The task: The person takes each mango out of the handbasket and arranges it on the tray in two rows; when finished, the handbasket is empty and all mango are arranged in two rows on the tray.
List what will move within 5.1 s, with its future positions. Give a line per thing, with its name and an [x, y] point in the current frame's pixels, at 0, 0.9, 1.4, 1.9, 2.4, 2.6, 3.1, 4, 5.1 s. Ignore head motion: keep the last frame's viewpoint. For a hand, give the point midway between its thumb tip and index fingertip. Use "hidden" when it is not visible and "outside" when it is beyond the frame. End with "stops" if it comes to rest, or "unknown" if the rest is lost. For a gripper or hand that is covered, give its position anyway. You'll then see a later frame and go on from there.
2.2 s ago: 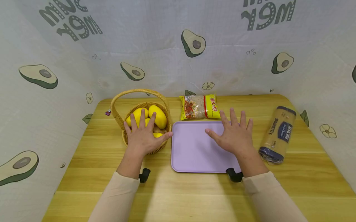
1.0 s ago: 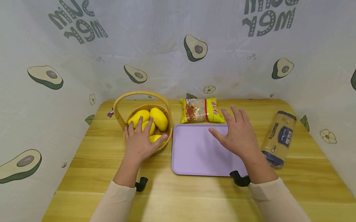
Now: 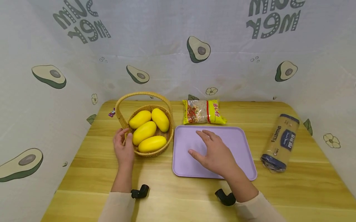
yellow mango: [152, 144] [152, 144] [148, 144] [147, 143] [147, 144] [147, 144] [148, 144] [151, 145] [188, 137]
right hand: [200, 142] [155, 143] [154, 143] [155, 142] [155, 143] [156, 143] [156, 142] [158, 141] [192, 128]

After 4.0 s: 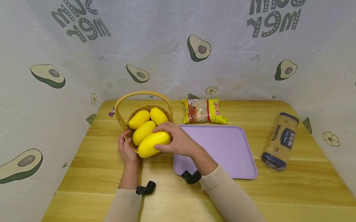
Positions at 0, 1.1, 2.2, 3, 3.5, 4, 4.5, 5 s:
yellow mango: [154, 144] [190, 136] [182, 128] stops
right hand: [160, 141] [193, 127] [187, 117] [188, 118] [187, 119] [188, 118] [186, 123] [163, 142]

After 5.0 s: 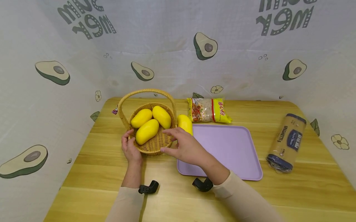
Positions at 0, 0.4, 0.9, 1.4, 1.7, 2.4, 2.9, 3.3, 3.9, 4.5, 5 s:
yellow mango: [147, 131] [147, 131] [146, 131] [145, 132] [145, 132] [144, 132] [143, 133] [144, 127] [154, 136] [188, 152] [214, 130]
right hand: [167, 141] [154, 128] [151, 125] [149, 126] [148, 126] [150, 127] [150, 127] [151, 123] [157, 132] [189, 148] [221, 125]

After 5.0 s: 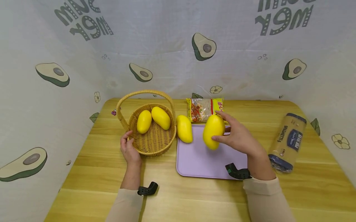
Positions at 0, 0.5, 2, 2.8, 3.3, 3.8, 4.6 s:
yellow mango: [214, 131] [223, 128] [224, 133] stops
right hand: [220, 126] [231, 122] [233, 126] [235, 125] [230, 120] [188, 141] [146, 125]

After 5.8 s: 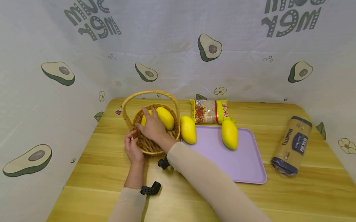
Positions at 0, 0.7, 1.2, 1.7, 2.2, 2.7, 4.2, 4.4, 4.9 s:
yellow mango: [146, 119] [146, 119] [144, 118] [144, 115] [156, 132] [171, 146] [195, 152] [192, 155] [191, 158]
right hand: [145, 115] [148, 117] [146, 116] [148, 114] [159, 129] [175, 142] [200, 143] [198, 147] [196, 149]

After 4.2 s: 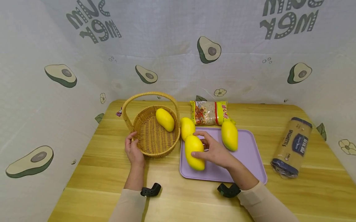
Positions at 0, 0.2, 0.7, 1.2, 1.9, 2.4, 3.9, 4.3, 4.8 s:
yellow mango: [195, 153] [192, 156] [190, 159] [189, 160] [189, 160] [188, 160] [189, 155] stops
right hand: [199, 144] [198, 148] [196, 150] [195, 150] [195, 150] [196, 149] [173, 165] [157, 149] [151, 125]

